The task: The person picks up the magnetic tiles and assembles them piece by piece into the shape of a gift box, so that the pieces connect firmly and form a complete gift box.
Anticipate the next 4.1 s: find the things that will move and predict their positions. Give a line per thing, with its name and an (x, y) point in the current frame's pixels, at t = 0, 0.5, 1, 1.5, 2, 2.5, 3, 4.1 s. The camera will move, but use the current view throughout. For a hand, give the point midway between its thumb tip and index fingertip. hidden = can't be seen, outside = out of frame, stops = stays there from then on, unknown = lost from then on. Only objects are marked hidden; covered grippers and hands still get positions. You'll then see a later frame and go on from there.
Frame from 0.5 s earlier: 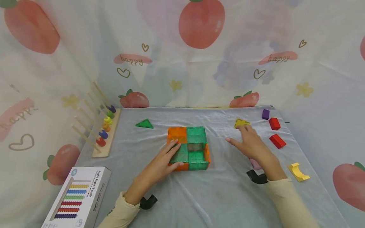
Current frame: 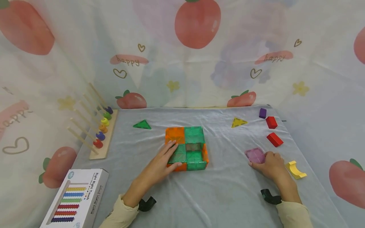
pink square magnetic tile: (255, 156) (215, 146) (195, 152) stops
yellow triangular magnetic tile: (238, 122) (238, 122) (238, 122) (238, 122) (237, 124) (218, 121) (194, 140) (194, 140)
green triangular magnetic tile: (143, 125) (143, 125) (143, 125) (143, 125) (143, 125) (143, 125) (143, 125) (156, 127)
right hand: (260, 162) (218, 149) (198, 156) (235, 123) (240, 124) (222, 121) (198, 142) (198, 142)

